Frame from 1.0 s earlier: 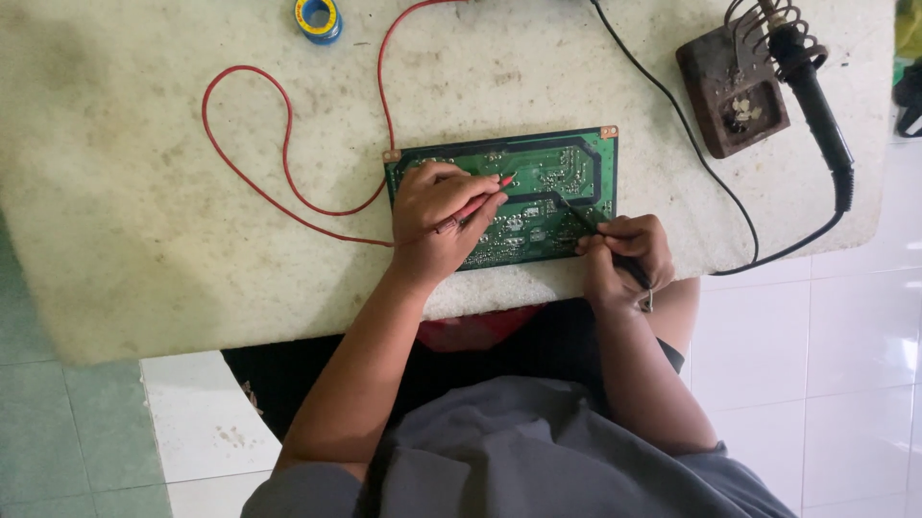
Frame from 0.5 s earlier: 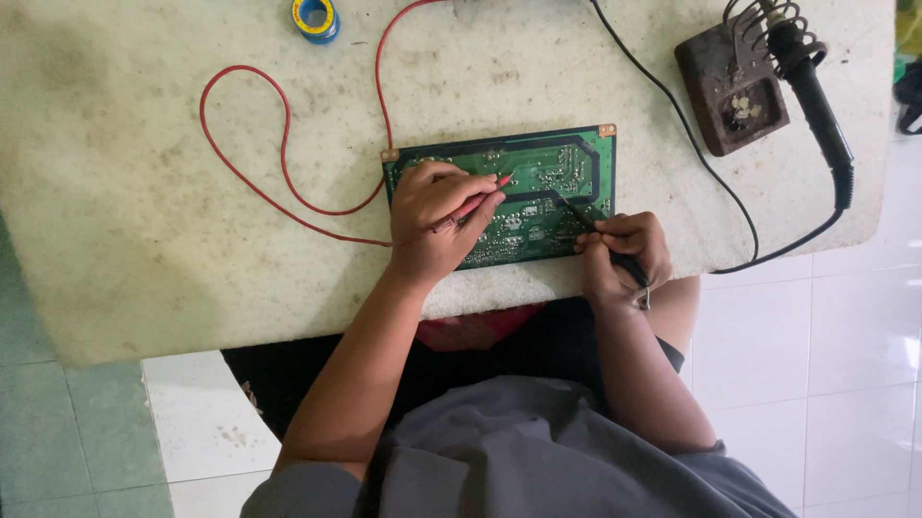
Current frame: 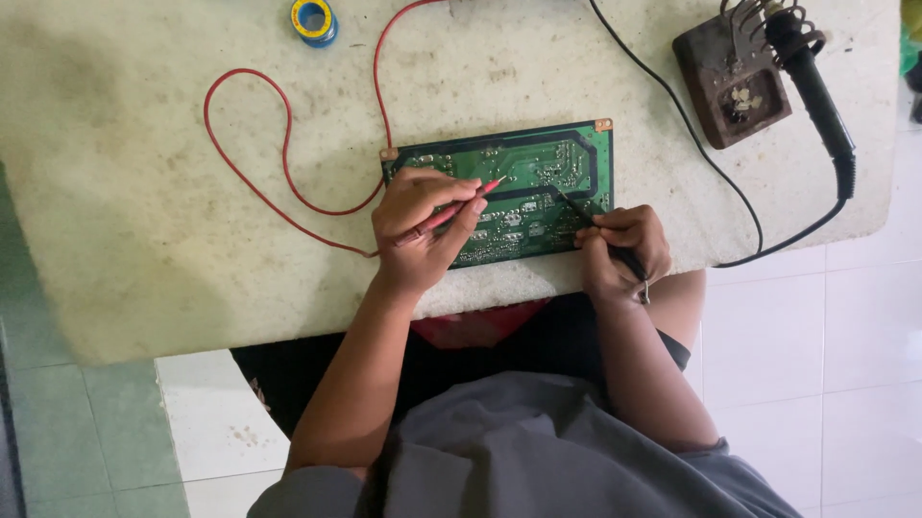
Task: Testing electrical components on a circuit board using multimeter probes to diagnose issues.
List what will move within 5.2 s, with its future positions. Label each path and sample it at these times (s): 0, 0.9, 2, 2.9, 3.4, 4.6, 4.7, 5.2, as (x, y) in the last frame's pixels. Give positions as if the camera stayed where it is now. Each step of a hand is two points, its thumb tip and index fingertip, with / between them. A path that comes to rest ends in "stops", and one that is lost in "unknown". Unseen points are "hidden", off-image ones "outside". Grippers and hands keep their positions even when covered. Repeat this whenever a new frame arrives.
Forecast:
red multimeter probe: (448, 213) (430, 255) (427, 253) (427, 253) (426, 253) (425, 253) (426, 254) (385, 259)
black multimeter probe: (602, 233) (606, 238) (604, 237) (531, 265) (531, 264) stops
left hand: (483, 198)/(477, 197) (459, 232)/(455, 238) (455, 233)/(452, 237) (455, 231)/(452, 234) (456, 232)/(453, 236) (457, 233)/(452, 235) (456, 234)/(450, 236) (412, 235)/(408, 241)
right hand: (597, 225)/(602, 242) (595, 224)/(603, 244) (593, 225)/(602, 242) (523, 256)/(528, 270) (522, 255)/(527, 268) (523, 255)/(528, 266) (522, 257)/(526, 268) (513, 257)/(523, 268)

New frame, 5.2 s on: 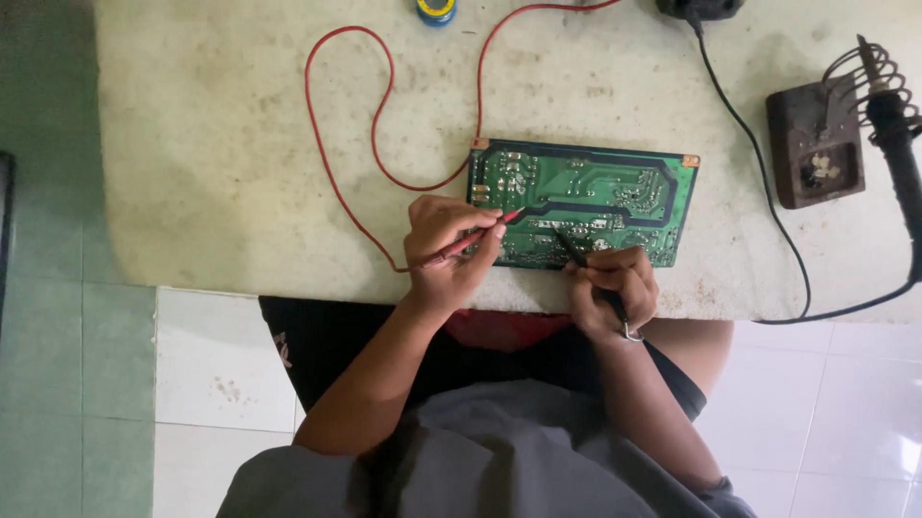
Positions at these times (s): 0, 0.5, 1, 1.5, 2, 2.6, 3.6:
red multimeter probe: (470, 239) (433, 227) (432, 227) (435, 226) (434, 225) (443, 220) (439, 229)
black multimeter probe: (592, 273) (601, 274) (556, 236) stops
left hand: (502, 222)/(499, 227) (469, 208)/(462, 208) (470, 204)/(459, 206) (465, 203)/(457, 208) (466, 202)/(460, 204) (473, 201)/(465, 203) (466, 206)/(461, 213)
right hand: (582, 266)/(590, 279) (590, 263)/(603, 277) (545, 228)/(555, 240) (546, 231)/(551, 245) stops

